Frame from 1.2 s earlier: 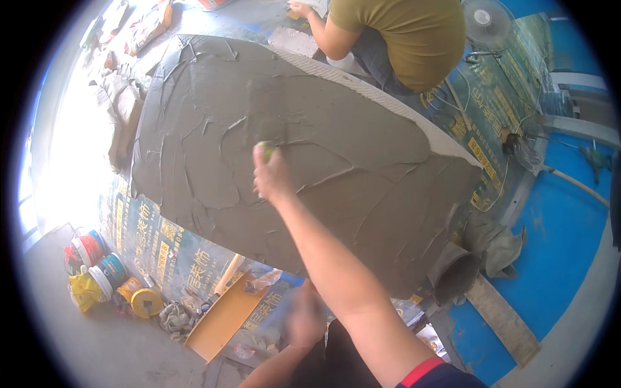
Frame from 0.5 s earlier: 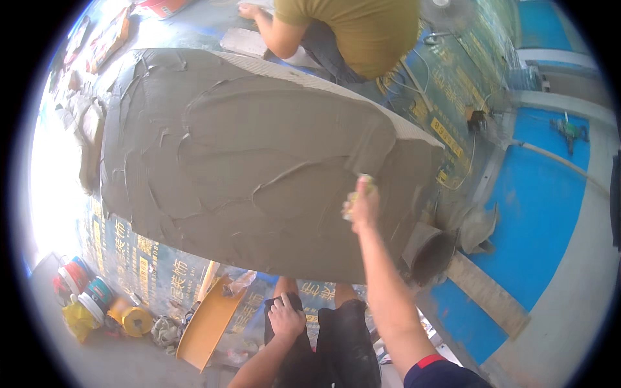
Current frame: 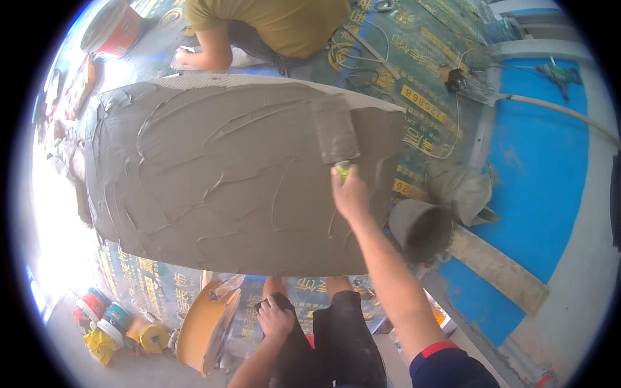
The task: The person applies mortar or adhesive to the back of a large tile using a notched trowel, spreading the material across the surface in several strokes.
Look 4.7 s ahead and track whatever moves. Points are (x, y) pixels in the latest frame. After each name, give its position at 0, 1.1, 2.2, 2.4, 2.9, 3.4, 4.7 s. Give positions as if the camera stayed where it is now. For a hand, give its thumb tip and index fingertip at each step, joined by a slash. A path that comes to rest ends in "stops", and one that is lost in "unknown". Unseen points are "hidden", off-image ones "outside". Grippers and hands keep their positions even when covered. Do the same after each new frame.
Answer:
trowel with green handle: (336, 138) (385, 193) (417, 117) (321, 123) (385, 95) (323, 135) (206, 110)
left hand: (285, 310)/(268, 296) (297, 315)/(277, 302) (299, 314)/(279, 301) (295, 310)/(277, 296) (292, 307)/(274, 294) (287, 306)/(270, 292) (286, 309)/(268, 295)
right hand: (333, 170)/(345, 174) (395, 215)/(401, 211) (418, 142)/(423, 145) (339, 149)/(343, 157) (390, 107)/(387, 116) (338, 150)/(338, 167) (212, 134)/(234, 131)

